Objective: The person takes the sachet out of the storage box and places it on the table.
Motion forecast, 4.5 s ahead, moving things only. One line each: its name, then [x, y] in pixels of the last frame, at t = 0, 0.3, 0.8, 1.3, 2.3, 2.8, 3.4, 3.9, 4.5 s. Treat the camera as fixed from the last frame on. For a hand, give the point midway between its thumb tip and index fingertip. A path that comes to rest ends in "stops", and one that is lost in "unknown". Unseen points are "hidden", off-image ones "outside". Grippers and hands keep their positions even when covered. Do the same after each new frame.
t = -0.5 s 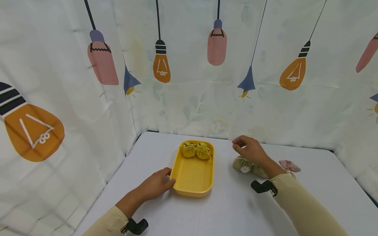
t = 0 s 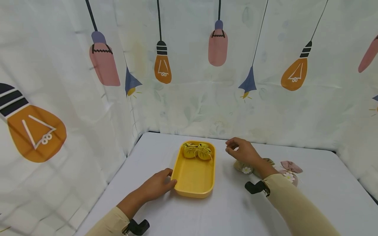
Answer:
yellow drawstring sachet: [204, 153] [204, 153] [204, 153] [204, 153] [204, 152] [204, 155] [216, 151] [226, 155] [238, 160]
right hand: [221, 148] [217, 149] [211, 152] [206, 154] [203, 152] [203, 148] [212, 144] [223, 147] [237, 151]

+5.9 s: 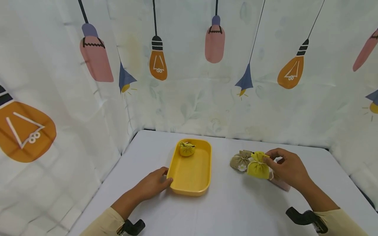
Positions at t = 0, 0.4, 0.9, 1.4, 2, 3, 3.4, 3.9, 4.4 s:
yellow drawstring sachet: [258, 167] [263, 170] [262, 189] stops
right hand: [260, 160] [265, 162] [265, 163] [254, 157] [236, 151] [215, 146] [207, 147] [199, 148] [194, 147]

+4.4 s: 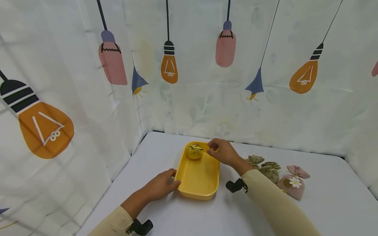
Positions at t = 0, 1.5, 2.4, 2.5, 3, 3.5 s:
yellow drawstring sachet: [195, 152] [195, 152] [210, 156] [211, 156] [222, 157] [233, 164]
right hand: [202, 150] [195, 152] [208, 149] [210, 148] [220, 148] [233, 156]

